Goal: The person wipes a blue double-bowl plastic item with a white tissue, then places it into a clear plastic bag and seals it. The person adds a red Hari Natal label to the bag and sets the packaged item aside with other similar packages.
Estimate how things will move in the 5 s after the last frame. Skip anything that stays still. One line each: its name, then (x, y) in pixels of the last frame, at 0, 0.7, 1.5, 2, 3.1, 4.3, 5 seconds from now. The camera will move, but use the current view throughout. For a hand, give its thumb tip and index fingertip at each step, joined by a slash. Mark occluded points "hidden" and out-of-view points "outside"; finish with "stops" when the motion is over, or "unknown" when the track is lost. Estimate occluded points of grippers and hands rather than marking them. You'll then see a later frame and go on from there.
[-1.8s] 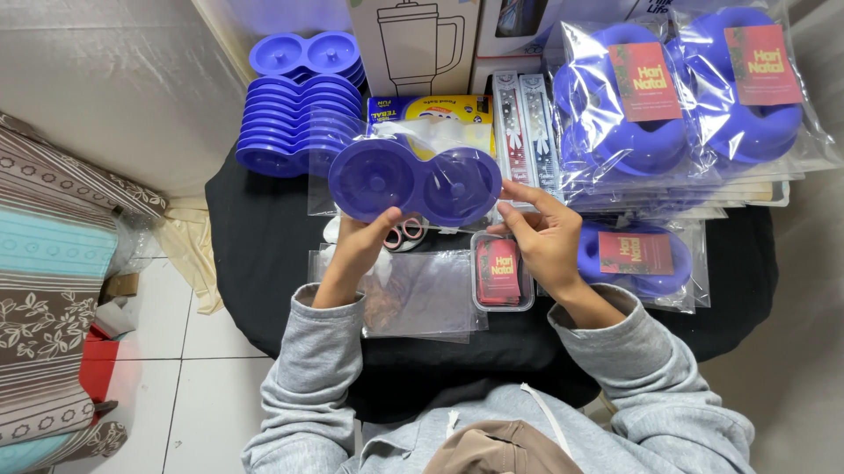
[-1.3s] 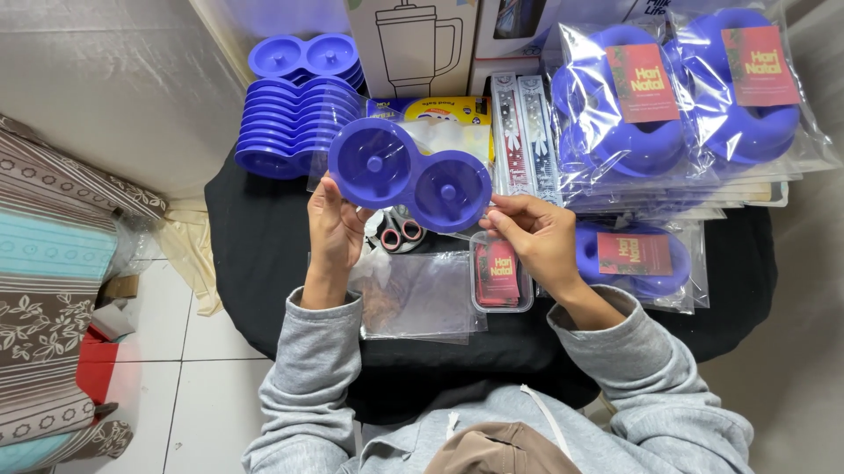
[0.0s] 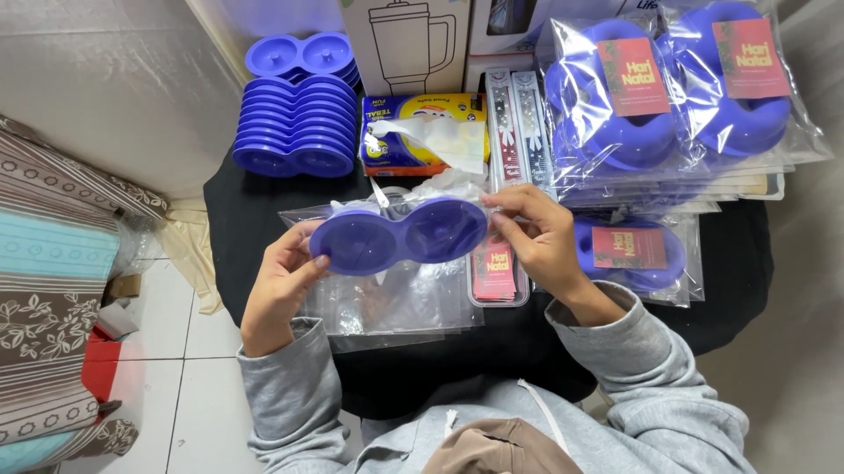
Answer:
blue double-bowl plastic mold: (400, 237) (388, 183) (340, 204) (349, 220) (355, 227) (391, 232) (402, 243)
clear plastic bag: (400, 237) (405, 191) (358, 203) (372, 219) (378, 226) (406, 232) (418, 242)
red Hari Natal label: (493, 267) (493, 267) (493, 267) (489, 261) (515, 249) (466, 244) (432, 250)
left hand: (329, 253)/(335, 223) (329, 165)/(374, 152) (314, 223)/(324, 192) (329, 236)/(332, 214) (346, 254)/(335, 229) (394, 264)/(364, 234) (420, 270)/(413, 254)
right hand: (495, 212)/(483, 196) (496, 247)/(468, 248) (480, 281)/(496, 245) (482, 286)/(495, 253) (519, 237)/(518, 232) (498, 250)/(496, 238) (472, 256)/(477, 247)

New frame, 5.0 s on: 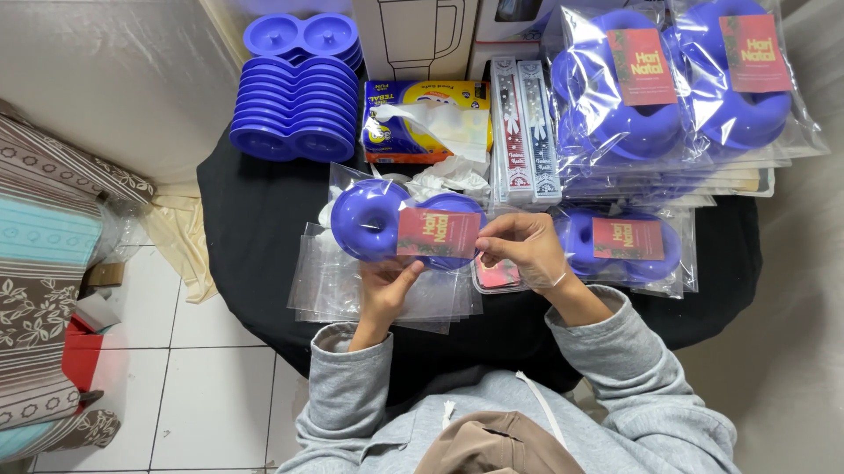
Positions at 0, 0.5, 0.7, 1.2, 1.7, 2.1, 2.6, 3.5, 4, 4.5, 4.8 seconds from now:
blue double-bowl plastic mold: (407, 226) (407, 229) (407, 227) (409, 227) (382, 215) (413, 241) (486, 274) (466, 273) (464, 282) stops
clear plastic bag: (422, 226) (422, 229) (422, 227) (424, 229) (399, 211) (424, 232) (489, 265) (467, 263) (464, 273) stops
red Hari Natal label: (438, 233) (434, 236) (426, 236) (414, 233) (373, 217) (418, 246) (485, 297) (466, 292) (465, 302) stops
left hand: (425, 254)/(418, 238) (425, 254)/(421, 266) (427, 248)/(419, 260) (393, 259)/(388, 228) (336, 244)/(348, 214) (390, 294)/(402, 244) (387, 243)/(407, 224) (409, 221)/(401, 200) (412, 230)/(420, 239) (410, 226)/(416, 232) (407, 226)/(425, 231)
right hand: (475, 243)/(480, 234) (474, 252)/(477, 240) (474, 253)/(474, 239) (482, 258)/(469, 249) (653, 222)/(617, 171) (538, 229)/(508, 195) (568, 206)/(540, 188) (530, 221)/(525, 218) (527, 223)/(518, 234) (530, 234)/(516, 237) (527, 225)/(518, 232)

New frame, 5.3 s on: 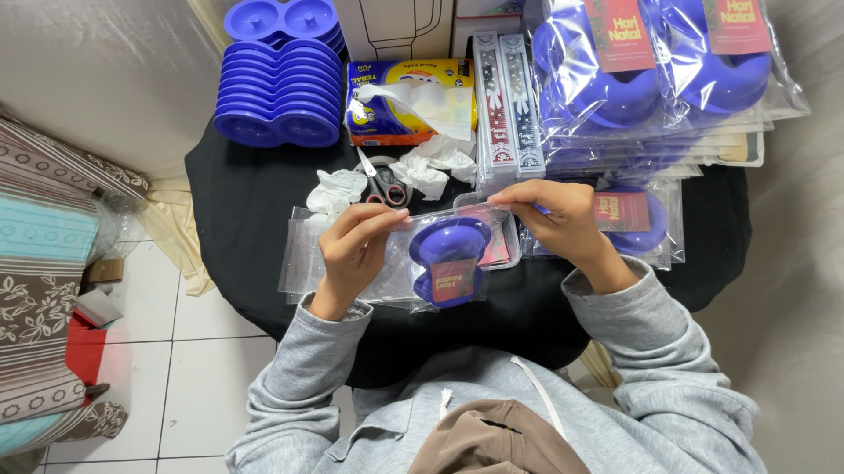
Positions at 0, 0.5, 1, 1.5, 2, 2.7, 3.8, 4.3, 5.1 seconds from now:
blue double-bowl plastic mold: (450, 259) (448, 261) (446, 259) (447, 258) (458, 261) (471, 262) (450, 248) (442, 235) (612, 222)
clear plastic bag: (450, 254) (448, 257) (447, 257) (449, 255) (455, 259) (471, 262) (453, 248) (444, 235) (614, 219)
red Hari Natal label: (452, 279) (454, 280) (451, 277) (450, 277) (456, 281) (467, 285) (462, 246) (448, 234) (629, 216)
left hand: (391, 212)/(410, 214) (392, 229)/(408, 219) (443, 278)/(433, 226) (438, 267)/(430, 225) (445, 272)/(441, 228) (474, 272)/(459, 254) (440, 290)/(446, 234) (440, 257)/(447, 232) (431, 262)/(431, 213)
right hand: (501, 196)/(495, 199) (491, 202)/(490, 203) (488, 202)/(486, 202) (492, 204)/(490, 197) (488, 220)/(487, 207) (490, 220)/(491, 221) (524, 189)/(510, 188) (527, 194)/(505, 191) (673, 221)/(684, 184)

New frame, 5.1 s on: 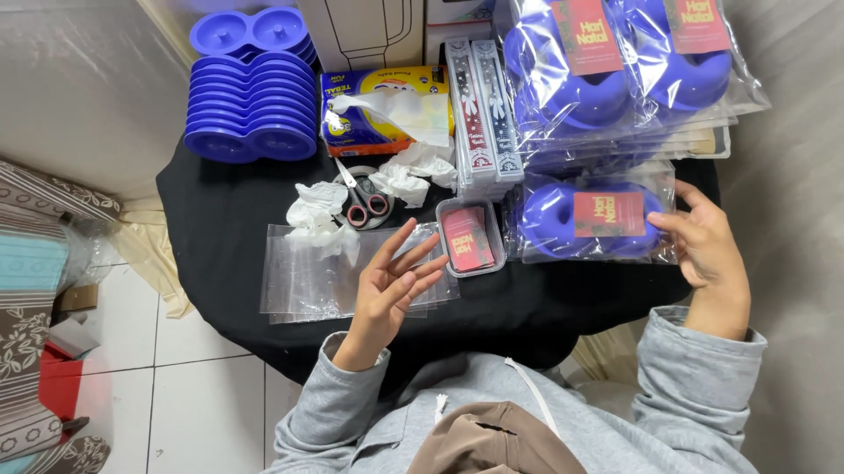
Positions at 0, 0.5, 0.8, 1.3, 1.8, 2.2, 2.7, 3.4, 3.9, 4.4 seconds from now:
blue double-bowl plastic mold: (251, 142) (251, 142) (251, 142) (251, 142) (251, 142) (251, 142) (251, 142) (237, 145) (221, 161) (222, 171)
left hand: (414, 274)/(412, 224) (317, 278)/(315, 233) (256, 267)/(256, 225) (170, 216)/(181, 181) (310, 272)/(285, 208) (363, 292)/(337, 236) (187, 164)/(140, 129) (188, 159)/(183, 151) (165, 162)/(168, 159) (178, 176)/(176, 163)
right hand: (650, 217)/(658, 180) (655, 202)/(671, 172) (643, 206)/(652, 175) (641, 207)/(669, 166) (558, 261)/(581, 208) (561, 256)/(590, 209) (459, 320)/(447, 290) (442, 310)/(436, 301) (375, 303)/(364, 294) (391, 319)/(376, 293)

